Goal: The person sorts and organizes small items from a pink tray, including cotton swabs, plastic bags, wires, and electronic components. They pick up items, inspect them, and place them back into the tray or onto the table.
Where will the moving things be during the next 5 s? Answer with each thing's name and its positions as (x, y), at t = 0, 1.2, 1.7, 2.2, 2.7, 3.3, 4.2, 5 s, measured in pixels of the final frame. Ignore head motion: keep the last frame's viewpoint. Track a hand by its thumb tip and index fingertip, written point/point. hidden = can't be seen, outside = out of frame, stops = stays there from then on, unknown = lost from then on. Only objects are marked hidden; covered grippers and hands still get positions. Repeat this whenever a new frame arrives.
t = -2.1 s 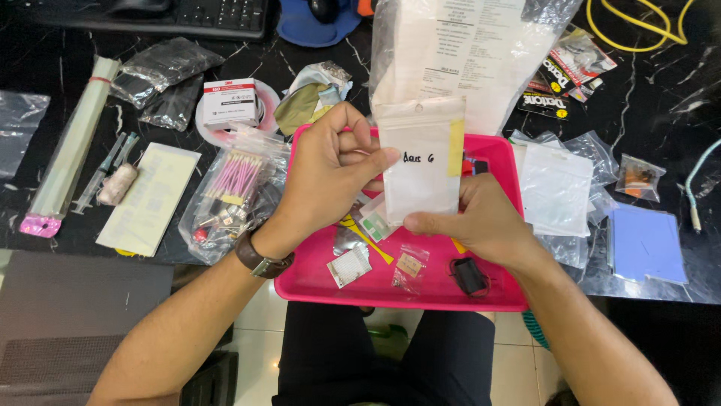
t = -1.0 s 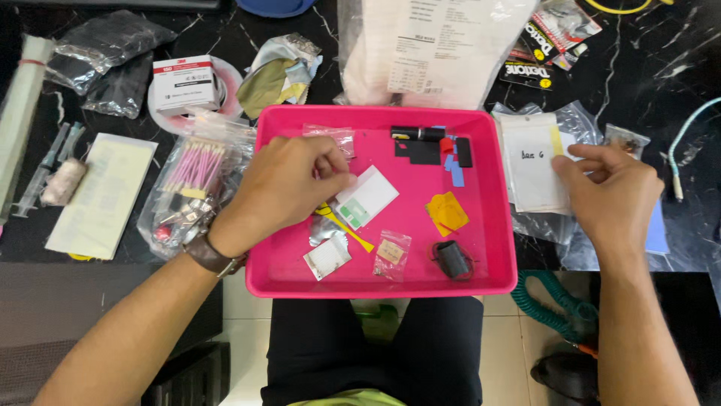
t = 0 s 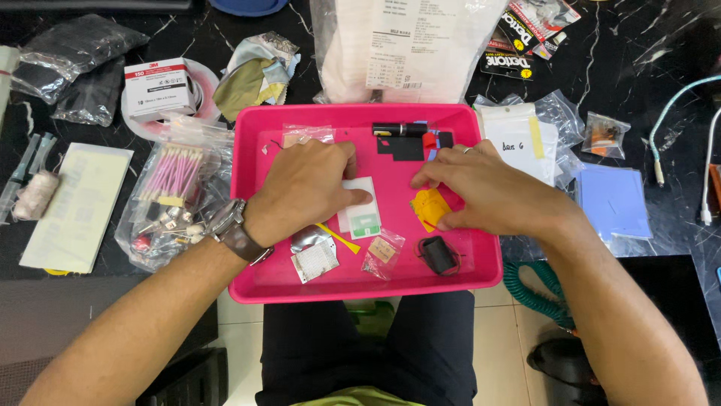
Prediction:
yellow adhesive sheet: (431, 208) (437, 195) (389, 185) (357, 143) (409, 159) (390, 151) (238, 177) (67, 176)
pale flat paper sleeve: (77, 208) (77, 208) (77, 208) (77, 208) (77, 208) (77, 208) (106, 217) outside
left hand: (368, 198)/(344, 178) (389, 170)/(395, 190) (390, 185)/(388, 187) (346, 154)/(348, 148) (370, 171)/(369, 164) (355, 161)/(347, 108) (87, 291)/(85, 263) outside
right hand: (443, 226)/(417, 188) (458, 184)/(451, 188) (419, 213)/(425, 207) (465, 120)/(449, 202) (404, 190)/(411, 172) (409, 161)/(403, 174) (311, 163)/(319, 181) (186, 150)/(184, 143)

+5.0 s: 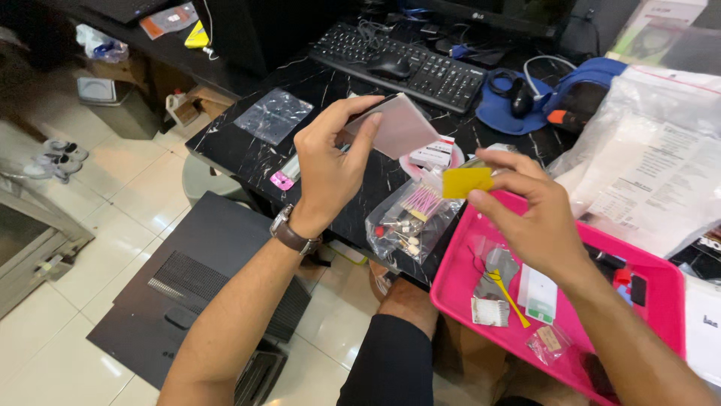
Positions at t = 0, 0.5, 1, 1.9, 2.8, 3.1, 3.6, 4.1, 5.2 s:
yellow adhesive sheet: (467, 182) (547, 234) outside (650, 289) (555, 213) (518, 201) (528, 193) (555, 204) (575, 243)
pale flat paper sleeve: (392, 126) (529, 193) (613, 260) (605, 271) (542, 220) (510, 210) (518, 206) (537, 221) (570, 252)
white sticker cards with green tab: (539, 293) (539, 293) (539, 293) (539, 293) (539, 293) (537, 299) (595, 268) (614, 292) (616, 283)
left hand: (374, 114)/(381, 101) (583, 203)/(602, 183) (658, 281)/(672, 269) (634, 283)/(678, 265) (571, 221)/(592, 210) (543, 213)/(559, 199) (558, 206)/(569, 203) (577, 226)/(592, 217) (609, 309)/(621, 244)
right hand: (474, 195)/(471, 190) (561, 243)/(566, 257) outside (697, 286)/(679, 279) (544, 302)/(533, 268) (533, 309)/(532, 270) (603, 283)/(612, 278) (650, 285)/(644, 290) (646, 285)/(652, 288)

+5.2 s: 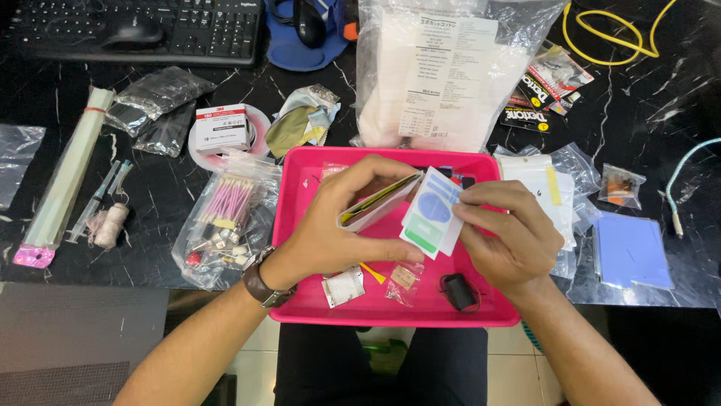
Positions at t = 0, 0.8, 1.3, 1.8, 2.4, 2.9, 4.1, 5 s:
pale flat paper sleeve: (381, 203) (354, 190) (359, 192) (151, 169) (185, 210) (172, 221) stops
white sticker cards with green tab: (434, 213) (447, 188) (370, 179) (154, 153) (189, 197) (186, 203) stops
small clear bag of screws: hidden hidden hidden hidden hidden (354, 184) (422, 207) (441, 238)
left hand: (420, 260)/(414, 181) (369, 183)/(366, 159) (341, 155)/(357, 130) (151, 165)/(95, 107) (183, 192)/(166, 156) (343, 192)/(340, 186) (405, 218)/(409, 203) (428, 238)/(432, 216)
right hand: (455, 207)/(460, 209) (467, 188)/(480, 183) (378, 170)/(397, 174) (375, 185)/(378, 185) (406, 178)/(410, 169) (373, 197)/(371, 185) (442, 216)/(438, 208) (465, 238)/(457, 248)

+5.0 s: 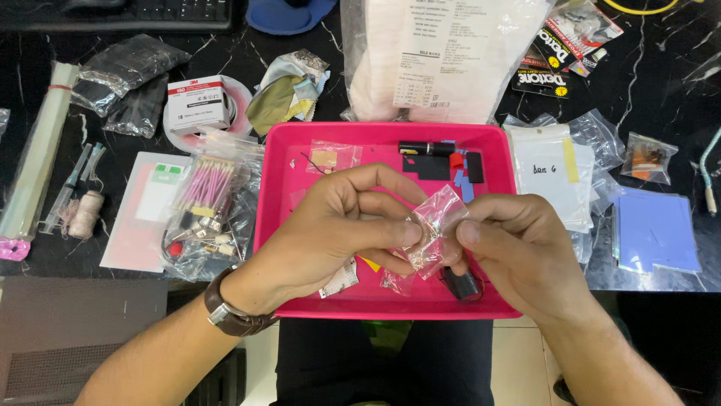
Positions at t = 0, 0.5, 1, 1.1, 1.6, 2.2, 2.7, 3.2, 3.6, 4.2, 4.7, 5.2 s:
small clear bag of screws: (434, 230) (428, 203) (409, 216) (404, 233) (369, 193) (349, 176) (388, 210) (416, 211) (469, 213) outside outside outside
small zip bag with tan label: (397, 281) (397, 281) (397, 281) (397, 281) (396, 266) (412, 211) (410, 192) (420, 187) (489, 203) outside outside outside
left hand: (417, 232)/(423, 205) (407, 207)/(411, 184) (381, 179)/(411, 185) (395, 221)/(404, 175) (362, 194)/(365, 182) (330, 173)/(344, 156) (369, 199)/(383, 185) (421, 198)/(427, 179) (475, 209)/(466, 181) outside outside outside
right hand: (461, 230)/(452, 240) (436, 225)/(437, 218) (427, 216)/(427, 215) (421, 223)/(416, 228) (406, 270)/(416, 241) (422, 208)/(427, 173) (415, 196)/(422, 157) (425, 189)/(439, 140) (478, 204)/(475, 198) outside outside outside

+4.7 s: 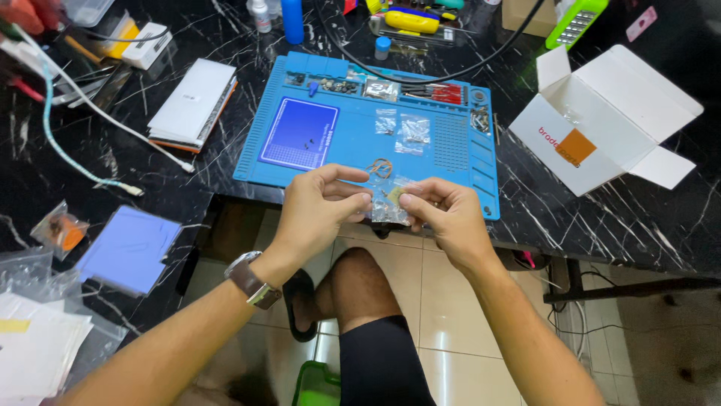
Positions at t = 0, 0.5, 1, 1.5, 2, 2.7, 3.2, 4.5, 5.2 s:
small clear bag of screws: (386, 206) (374, 116) (370, 118) hidden hidden hidden hidden hidden hidden
small zip bag with tan label: (397, 196) (376, 109) (373, 113) hidden hidden hidden hidden hidden hidden
left hand: (371, 199)/(369, 178) (331, 167)/(330, 159) (270, 175)/(270, 167) outside outside outside outside outside outside
right hand: (402, 198)/(403, 190) (376, 113)/(380, 107) (367, 115)/(375, 103) (32, 324)/(25, 308) outside outside outside outside outside

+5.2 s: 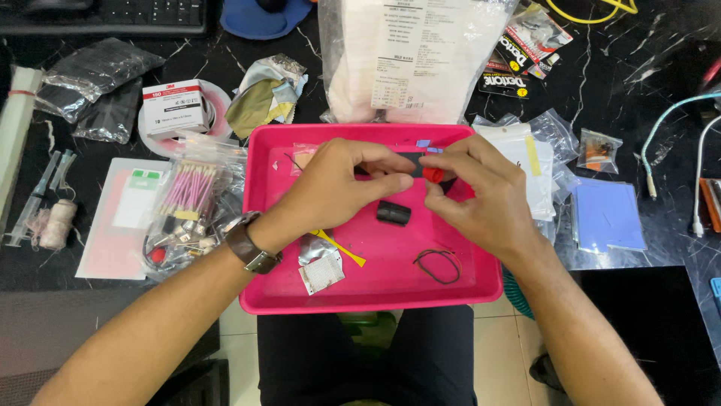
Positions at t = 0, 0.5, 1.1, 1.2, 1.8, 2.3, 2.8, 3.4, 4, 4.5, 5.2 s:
small red cap: (434, 174) (413, 182) (82, 219) (42, 228) outside outside stops
clear zip bag with tan strips: (305, 158) (305, 158) (305, 158) (305, 158) (305, 158) (305, 158) (305, 158) (325, 168) (321, 170) (324, 172) (320, 152)
left hand: (407, 185)/(413, 171) (406, 187)/(405, 170) (74, 224)/(88, 206) (18, 220)/(34, 203) outside outside (143, 145)/(141, 129) (309, 163)/(306, 152) (309, 169)/(304, 156) (307, 171)/(301, 156) (303, 148)/(303, 138)
right hand: (428, 178)/(421, 161) (410, 181)/(402, 164) (56, 239)/(21, 225) (42, 240)/outside outside outside (292, 123)/(282, 108) (364, 164)/(362, 155) (333, 177)/(340, 169) (339, 185)/(340, 156) (348, 143)/(347, 128)

